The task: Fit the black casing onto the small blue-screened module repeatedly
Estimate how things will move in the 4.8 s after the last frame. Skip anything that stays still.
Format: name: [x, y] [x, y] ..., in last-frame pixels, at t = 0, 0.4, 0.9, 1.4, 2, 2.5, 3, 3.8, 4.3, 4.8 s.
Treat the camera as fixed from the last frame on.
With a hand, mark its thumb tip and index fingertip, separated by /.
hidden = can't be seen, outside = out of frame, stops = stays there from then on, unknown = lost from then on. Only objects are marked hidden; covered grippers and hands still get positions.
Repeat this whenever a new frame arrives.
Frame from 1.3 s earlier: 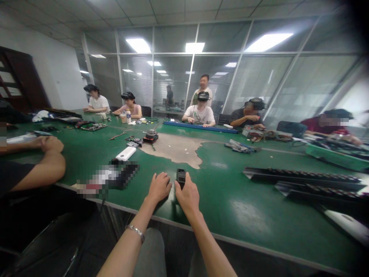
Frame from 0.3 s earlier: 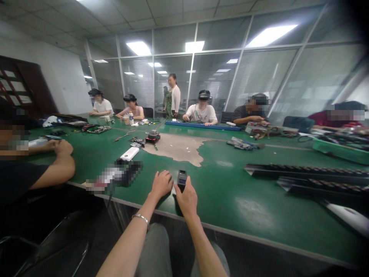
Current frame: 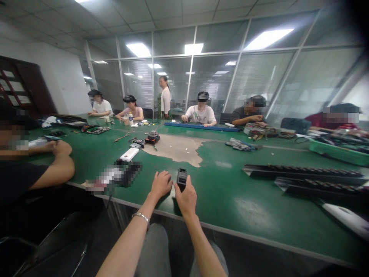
black plastic casing: [182, 178] [193, 175] [200, 183] [199, 184] [201, 184] [183, 173] [180, 176] [179, 179] [183, 170] [201, 181]
left hand: [172, 181]/[172, 177] [172, 182]/[173, 177] [176, 194]/[176, 176] [180, 195]/[176, 176] [178, 195]/[176, 177] [170, 179]/[173, 175] [172, 181]/[173, 178] stops
right hand: [176, 183]/[189, 176] [188, 180]/[201, 172] [196, 188]/[209, 180] [193, 188]/[207, 177] [198, 186]/[213, 181] [180, 176]/[191, 168] [176, 180]/[185, 172] [173, 183]/[190, 174] [179, 173]/[193, 166] [198, 185]/[209, 179]

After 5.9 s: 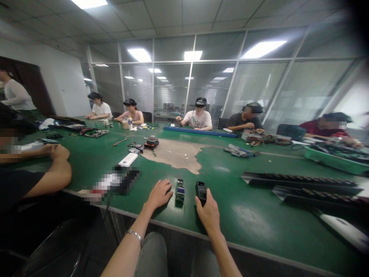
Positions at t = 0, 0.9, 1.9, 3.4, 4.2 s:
black plastic casing: [201, 192] [196, 185] [180, 187] [201, 192] [200, 191]
right hand: [198, 197]/[208, 189] [194, 190]/[203, 182] [176, 192]/[188, 183] [196, 196]/[211, 188] [197, 194]/[208, 187]

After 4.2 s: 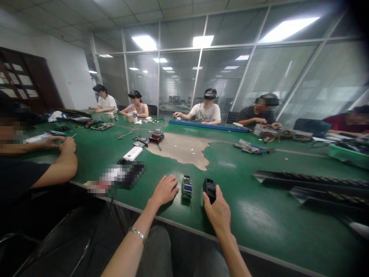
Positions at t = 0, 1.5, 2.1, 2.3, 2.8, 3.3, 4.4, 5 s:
black plastic casing: [209, 189] [186, 185] [207, 188] [207, 192] [207, 193] [204, 187] [187, 186] [196, 180]
left hand: [179, 189]/[179, 181] [177, 189]/[179, 182] [177, 189]/[180, 182] [179, 197]/[183, 182] [186, 202]/[182, 182] [186, 202]/[183, 183] [178, 189]/[180, 180] [179, 191]/[181, 182]
right hand: [206, 192]/[218, 185] [182, 191]/[193, 182] [204, 193]/[216, 185] [205, 198]/[216, 189] [204, 199]/[218, 190] [203, 193]/[214, 185] [183, 192]/[195, 183] [193, 182]/[205, 176]

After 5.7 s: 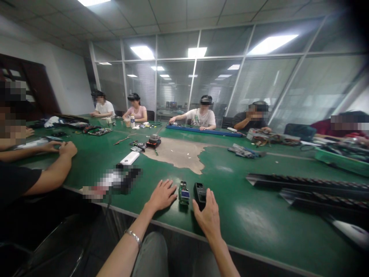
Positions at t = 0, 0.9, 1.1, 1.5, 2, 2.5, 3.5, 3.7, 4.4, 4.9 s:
black plastic casing: [199, 195] [199, 195] [199, 195] [189, 185] [182, 188] [182, 190] [204, 194] [205, 197] [204, 198] [188, 188]
right hand: [195, 200]/[209, 189] [196, 200]/[207, 190] [196, 200]/[205, 191] [187, 189]/[197, 180] [178, 193]/[188, 184] [176, 195]/[189, 183] [201, 199]/[210, 189] [202, 202]/[211, 192] [200, 204]/[208, 191] [185, 192]/[192, 180]

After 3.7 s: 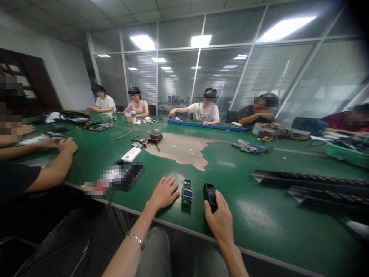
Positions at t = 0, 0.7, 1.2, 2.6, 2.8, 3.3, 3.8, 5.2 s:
black plastic casing: [210, 196] [209, 196] [192, 186] [187, 191] [188, 191] [205, 187] [209, 199] [190, 186]
right hand: [207, 201]/[216, 190] [205, 203]/[213, 190] [189, 191]/[196, 179] [184, 198]/[191, 184] [185, 198]/[193, 185] [202, 194]/[213, 182] [205, 206]/[217, 192] [187, 190]/[197, 179]

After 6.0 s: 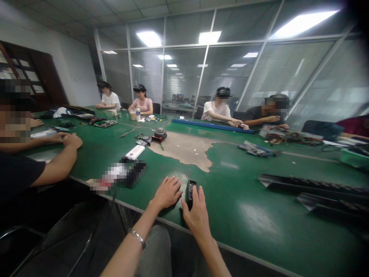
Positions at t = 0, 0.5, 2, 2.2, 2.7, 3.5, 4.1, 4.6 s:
black plastic casing: [191, 193] [189, 191] [216, 200] [215, 199] [195, 186] [192, 189] [191, 190] [194, 187]
left hand: [183, 192]/[184, 183] [182, 192]/[184, 184] [193, 211]/[193, 192] [191, 209]/[194, 193] [189, 210]/[193, 196] [189, 210]/[192, 198] [183, 207]/[190, 188] [189, 208]/[188, 188]
right hand: [185, 199]/[195, 185] [182, 196]/[193, 186] [211, 206]/[227, 194] [211, 203]/[222, 193] [192, 190]/[202, 180] [189, 193]/[197, 182] [187, 196]/[194, 190] [190, 192]/[197, 186]

